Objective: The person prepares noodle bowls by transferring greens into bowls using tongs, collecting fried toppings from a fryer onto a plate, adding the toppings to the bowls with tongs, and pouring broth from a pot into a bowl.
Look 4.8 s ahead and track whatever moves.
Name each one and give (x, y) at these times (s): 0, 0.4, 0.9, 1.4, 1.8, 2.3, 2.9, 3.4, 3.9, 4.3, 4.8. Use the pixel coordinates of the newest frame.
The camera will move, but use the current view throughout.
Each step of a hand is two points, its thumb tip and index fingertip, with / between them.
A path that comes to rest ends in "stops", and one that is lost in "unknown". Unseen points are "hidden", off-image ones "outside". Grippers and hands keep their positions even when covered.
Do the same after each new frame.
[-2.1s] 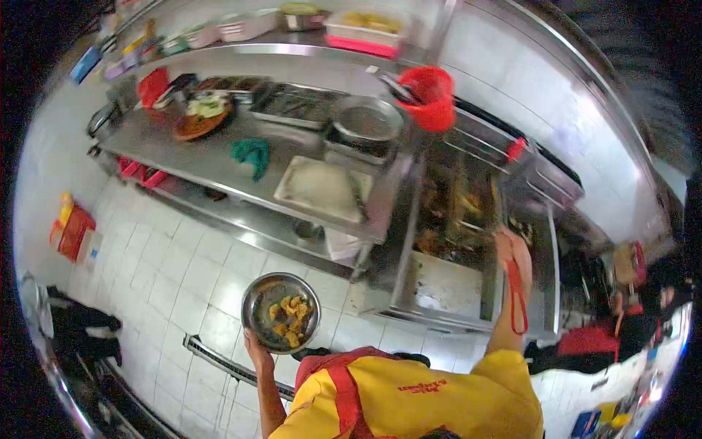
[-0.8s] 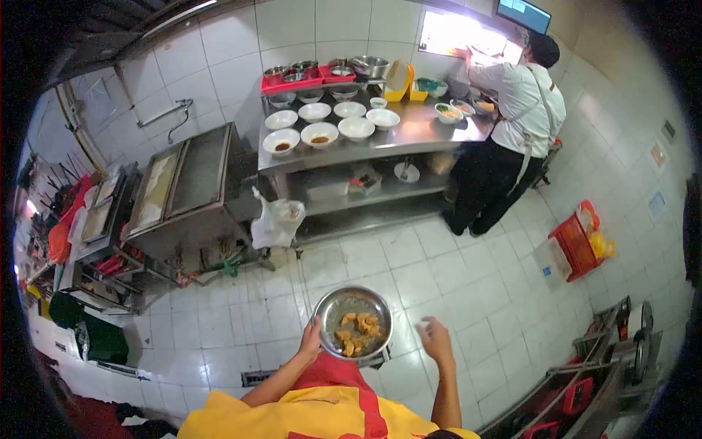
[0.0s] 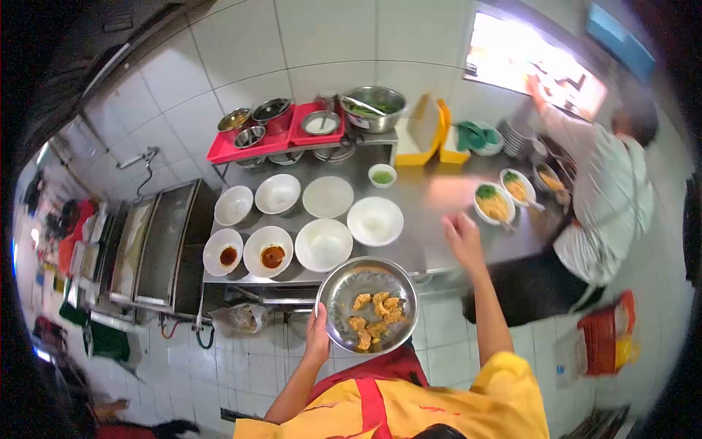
round steel plate: (367, 305) (394, 244) (423, 207) (454, 189) (473, 190) (468, 183) (446, 187) (463, 182) (455, 187) stops
steel tongs: (364, 106) (358, 100) (400, 80) (511, 160) (516, 204) (535, 186) (532, 203) (507, 198) (536, 191) (523, 185) (534, 175)
clump of fried chicken pieces: (388, 307) (412, 232) (439, 197) (469, 184) (491, 170) (504, 160) (511, 181) (514, 166) stops
fried chicken piece: (364, 339) (404, 285) (428, 249) (457, 225) (473, 227) (469, 217) (445, 223) (480, 192) (510, 176) (501, 191) (508, 176)
fried chicken piece: (376, 329) (414, 260) (439, 222) (466, 203) (483, 205) (481, 196) (460, 200) (477, 194) (470, 203) (465, 206) (469, 200)
fried chicken piece: (358, 324) (393, 267) (420, 228) (449, 206) (466, 206) (462, 200) (439, 205) (458, 199) (450, 202) (445, 205) (449, 201)
fried chicken piece: (361, 301) (386, 242) (416, 204) (448, 185) (468, 186) (462, 179) (441, 183) (458, 179) (450, 183) stops
left hand: (320, 308)/(329, 303) (356, 262)/(354, 260) (389, 214)/(386, 216) (420, 189)/(419, 193) (441, 184)/(435, 192) (439, 177)/(430, 186) (419, 185)/(408, 189) (440, 181)/(427, 187) (431, 185)/(420, 191) stops
right hand: (443, 222)/(443, 222) (361, 95)/(364, 87) (397, 79)/(403, 75) (515, 151)/(521, 147) (518, 197)/(526, 195) (546, 180)/(546, 180) (539, 199)/(544, 195) (516, 191)/(521, 190) (546, 182)/(547, 183) (530, 177)/(530, 176) (540, 169)/(543, 168)

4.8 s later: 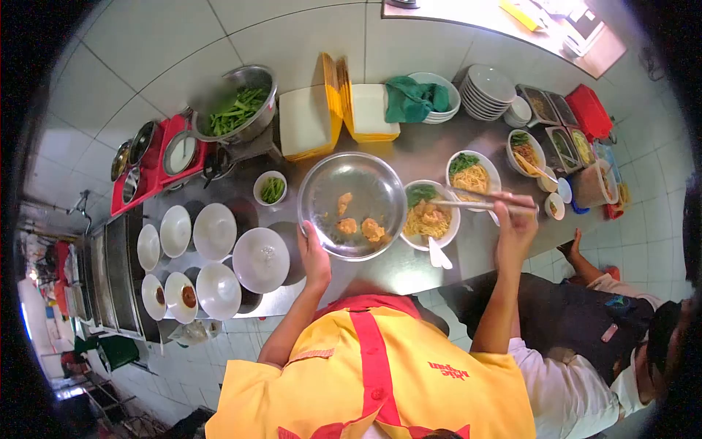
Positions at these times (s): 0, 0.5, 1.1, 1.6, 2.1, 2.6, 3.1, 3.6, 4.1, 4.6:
round steel plate: (352, 206) (349, 203) (340, 205) (359, 209) (351, 208) (355, 210) (360, 211) (346, 210) (336, 210) (335, 209)
steel tongs: (483, 202) (439, 234) (437, 233) (396, 246) (464, 219) (444, 221) (404, 228) (456, 222) (439, 216) (445, 217)
fried chicken piece: (373, 229) (387, 220) (411, 217) hidden hidden hidden hidden hidden hidden hidden
fried chicken piece: (348, 226) (345, 223) (337, 225) (353, 226) (424, 210) (409, 208) stops
fried chicken piece: (344, 203) (341, 200) (332, 203) (353, 206) (354, 211) (357, 212) (362, 214) (426, 218) (417, 212) (418, 216)
right hand: (491, 205)/(499, 198) (441, 241)/(452, 234) (433, 239)/(444, 234) (398, 251)/(412, 240) (466, 220)/(473, 217) (438, 219)/(446, 217) (409, 230)/(421, 221) (447, 221)/(455, 214) (428, 222)/(437, 210) (434, 223)/(441, 212)

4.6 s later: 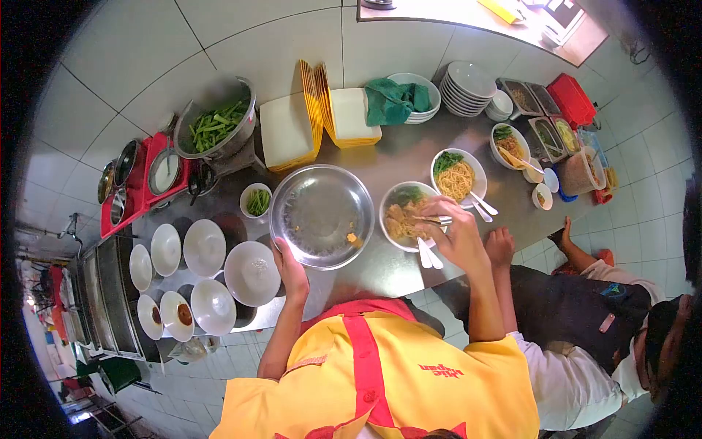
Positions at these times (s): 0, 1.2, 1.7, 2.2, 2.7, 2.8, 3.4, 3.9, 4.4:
round steel plate: (321, 217) (326, 216) (305, 238) (264, 370) outside outside outside outside outside
steel tongs: (431, 219) (457, 221) (432, 201) (201, 142) hidden hidden hidden hidden hidden
left hand: (276, 240)/(274, 235) (284, 237)/(281, 230) (264, 256)/(267, 244) (268, 382)/(263, 368) outside outside outside outside outside
right hand: (421, 227)/(427, 215) (452, 221)/(458, 218) (445, 201)/(451, 195) (226, 122)/(232, 107) (266, 432)/(256, 428) (283, 403)/(278, 397) (260, 409)/(258, 405) outside (215, 427)/(217, 426)

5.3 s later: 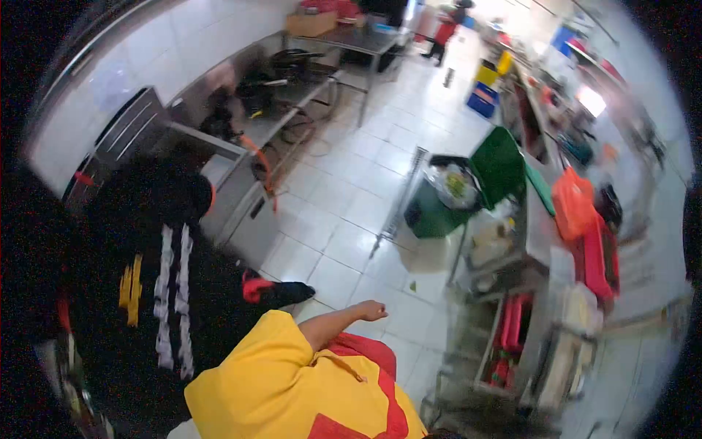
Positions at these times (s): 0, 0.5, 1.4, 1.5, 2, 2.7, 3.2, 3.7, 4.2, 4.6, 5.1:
black saucepan with steel handle: hidden (255, 87) (255, 87) (255, 87) (255, 87) (255, 87) (255, 85) (256, 84) (254, 85) (259, 78) (272, 90)
left hand: (387, 316)/(381, 313) (325, 248)/(323, 255) (282, 144)/(282, 146) (289, 151)/(290, 152) (288, 117)/(289, 122) (272, 89)/(280, 93) (277, 85)/(276, 87) (278, 86)/(277, 86) (277, 89)/(276, 89) (285, 82)/(285, 82) (317, 88)/(317, 90)
right hand: (398, 390)/(398, 395) (452, 248)/(452, 250) (295, 83)/(296, 93) (288, 80)/(289, 90) (331, 88)/(334, 90) (361, 106)/(365, 112) (348, 96)/(350, 102) (355, 104)/(358, 110) (355, 103)/(359, 108) (354, 104)/(357, 107) (329, 96)/(333, 97)

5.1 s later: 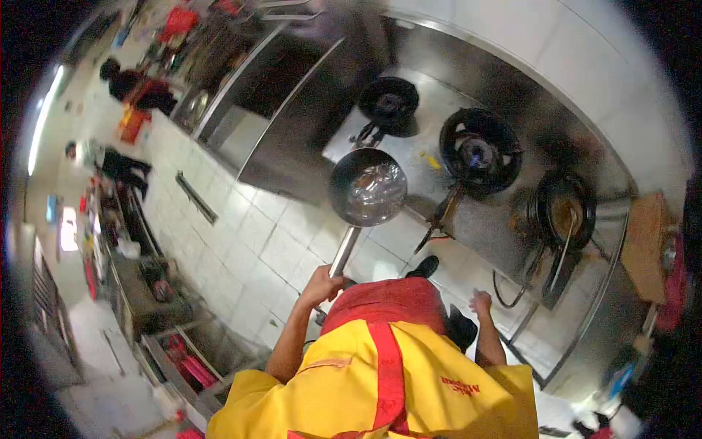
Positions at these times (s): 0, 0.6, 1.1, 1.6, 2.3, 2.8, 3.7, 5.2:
black saucepan with steel handle: (367, 188) (226, 263) (176, 257) (147, 237) (118, 211) (103, 202) (94, 205) (95, 229)
left hand: (348, 279)/(341, 279) (248, 321)/(249, 322) (189, 290)/(191, 293) (153, 256)/(157, 259) (121, 222)/(122, 224) (106, 208)/(106, 210) (95, 198)/(96, 199) (92, 211)/(94, 211)
right hand: (473, 289)/(471, 295) (380, 277)/(387, 271) (244, 218)/(254, 219) (171, 203)/(176, 197) (163, 187)/(167, 188) (120, 180)/(123, 178) (127, 167)/(129, 165) (78, 245)/(79, 246)

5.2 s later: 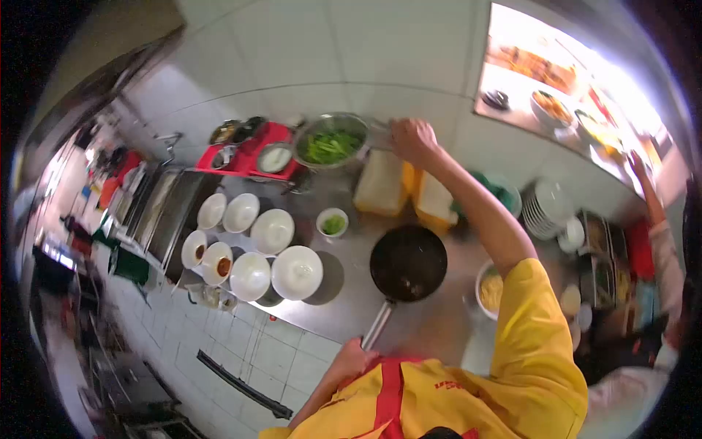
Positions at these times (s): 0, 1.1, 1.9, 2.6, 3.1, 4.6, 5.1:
steel tongs: (381, 131) hidden (464, 283) (520, 295) (524, 308) (504, 283) (528, 297)
black saucepan with steel handle: (408, 263) (432, 268) (429, 265) (426, 264) (429, 267) (435, 271) (434, 273)
left hand: (377, 355)/(369, 354) (375, 340)/(367, 335) (376, 340)/(370, 335) (376, 339)/(370, 337) (380, 340)/(375, 337) stops
right hand: (394, 136)/(399, 132) (475, 292)/(476, 294) (483, 297)/(489, 298) (531, 307)/(535, 307) (527, 320)/(535, 323) (518, 298)/(522, 296) (535, 308)/(540, 307)

